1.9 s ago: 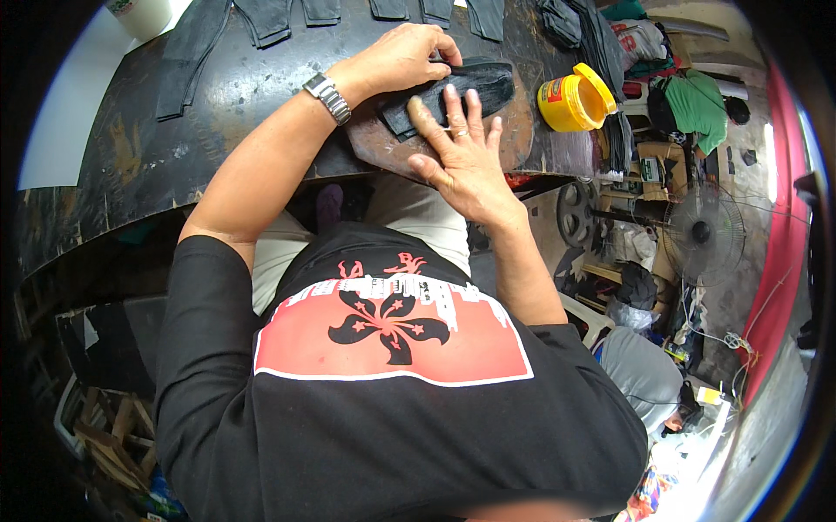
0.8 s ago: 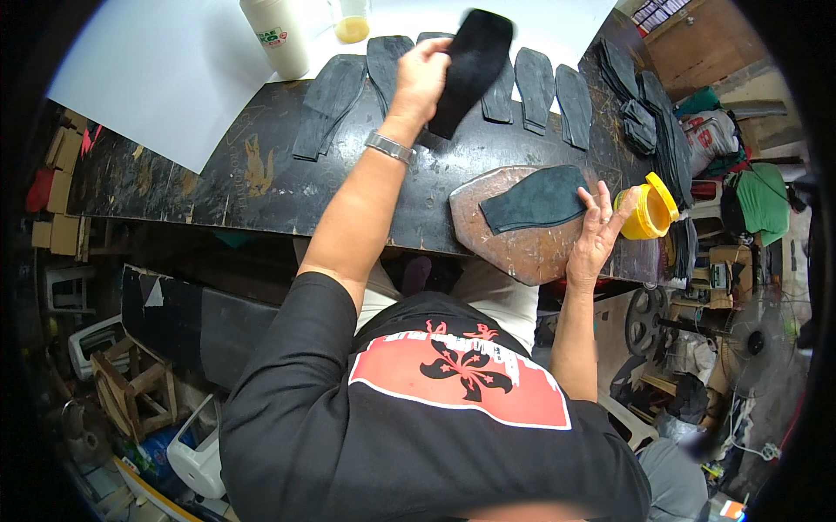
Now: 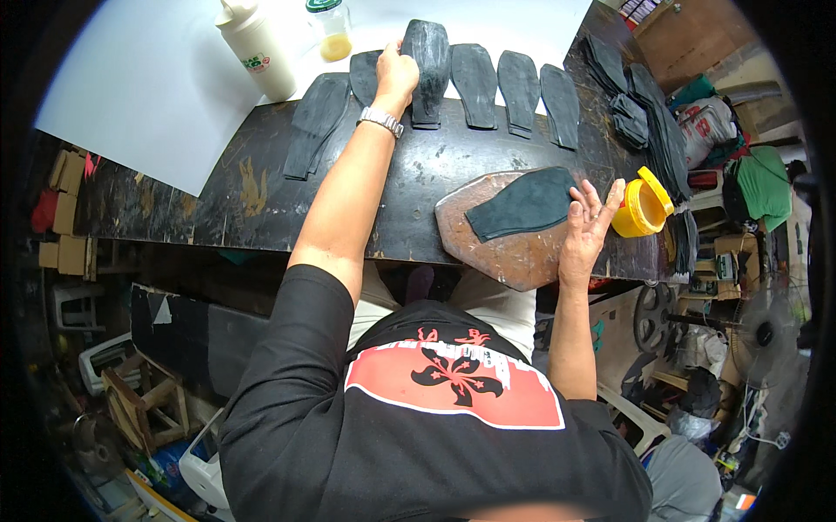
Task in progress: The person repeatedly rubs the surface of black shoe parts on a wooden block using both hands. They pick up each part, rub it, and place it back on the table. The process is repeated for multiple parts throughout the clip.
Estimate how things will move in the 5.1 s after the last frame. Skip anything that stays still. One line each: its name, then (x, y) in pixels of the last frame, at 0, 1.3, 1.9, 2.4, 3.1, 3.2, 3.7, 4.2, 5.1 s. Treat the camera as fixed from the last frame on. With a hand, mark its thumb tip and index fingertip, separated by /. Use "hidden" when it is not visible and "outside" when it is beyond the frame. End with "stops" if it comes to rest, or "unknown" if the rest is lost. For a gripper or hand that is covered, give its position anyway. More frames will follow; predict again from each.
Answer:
black leather shoe piece: (426, 69) (477, 88) stops
left hand: (402, 58)/(401, 41) (491, 124)/(483, 79) (479, 245)/(489, 216) (478, 239)/(490, 223) (473, 240)/(485, 226) (471, 242)/(481, 227) (440, 184)/(474, 183) (460, 197)/(482, 200) (467, 213)/(481, 204)
right hand: (571, 201)/(620, 181) (568, 204)/(593, 182) (657, 197)/(651, 214) (581, 210)/(570, 201) (532, 205)/(542, 167) (511, 225)/(516, 181) (471, 260)/(474, 209) (557, 232)/(543, 209) (498, 261)/(513, 232)

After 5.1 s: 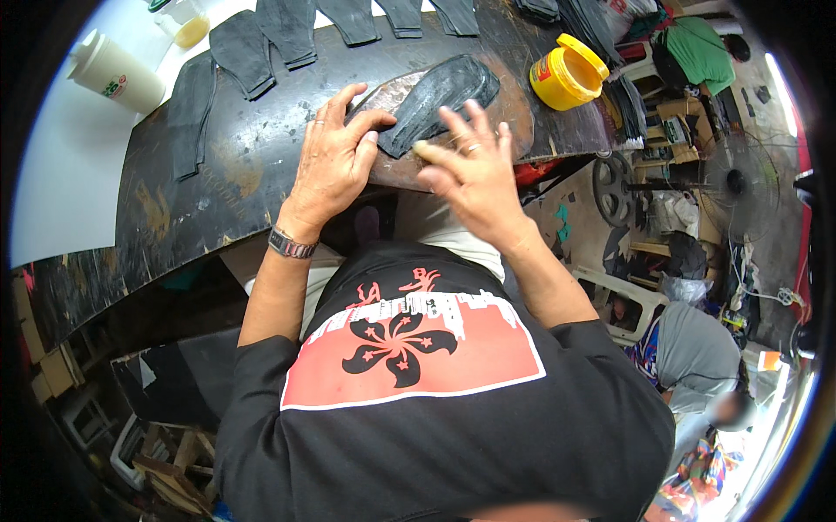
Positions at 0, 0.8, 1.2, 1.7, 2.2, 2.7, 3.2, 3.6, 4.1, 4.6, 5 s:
black leather shoe piece: (438, 100) (438, 100) (438, 100) (438, 100) (438, 100) (437, 108) (418, 117) (408, 131) (411, 132) (349, 23) (337, 12)
left hand: (373, 134)/(387, 120) (375, 126)/(384, 117) (376, 128)/(384, 120) (380, 132)/(384, 120) (381, 131)/(382, 119) (378, 132)/(372, 123) (373, 117)/(362, 115) (434, 83)/(451, 70) (430, 78)/(435, 72) outside outside
right hand: (425, 174)/(433, 137) (419, 177)/(408, 133) (478, 84)/(480, 61) (437, 103)/(463, 55) (487, 101)/(449, 80) (536, 92)/(555, 64) (499, 97)/(554, 67) (493, 104)/(544, 71) (491, 107)/(541, 72) (493, 110)/(534, 75) (497, 113)/(532, 77)

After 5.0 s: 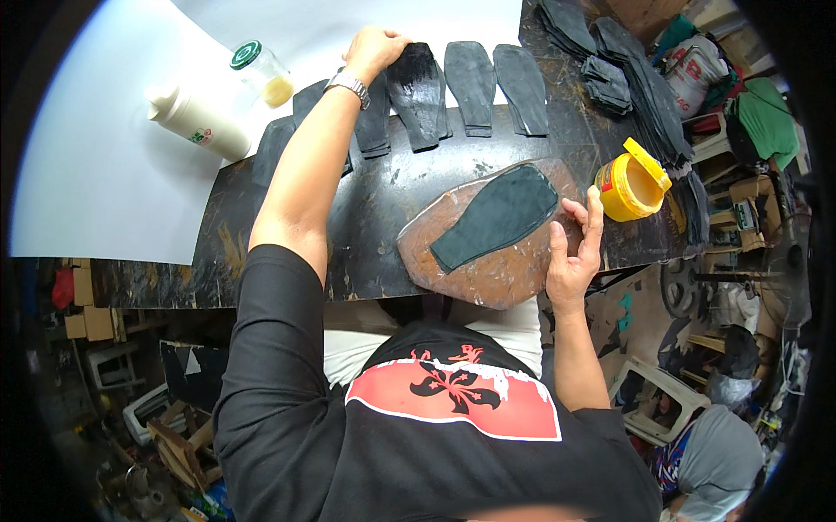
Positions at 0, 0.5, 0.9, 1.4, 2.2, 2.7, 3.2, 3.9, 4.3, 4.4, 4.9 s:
left hand: (407, 40)/(398, 39) (403, 38)/(414, 37) (394, 28)/(383, 16) (422, 118)/(409, 92) (437, 227)/(443, 201) (440, 286)/(442, 249) (442, 283)/(442, 249) (439, 276)/(440, 250) (437, 273)/(438, 249) (437, 273)/(438, 249) (417, 254)/(413, 229)
right hand: (554, 224)/(592, 189) (574, 234)/(586, 192) (573, 231)/(599, 190) (559, 218)/(597, 185) (561, 218)/(563, 198) (652, 167)/(655, 176) (668, 159)/(667, 175) (523, 194)/(536, 156) (514, 205)/(508, 166) (505, 216)/(497, 175) (456, 281)/(442, 230)

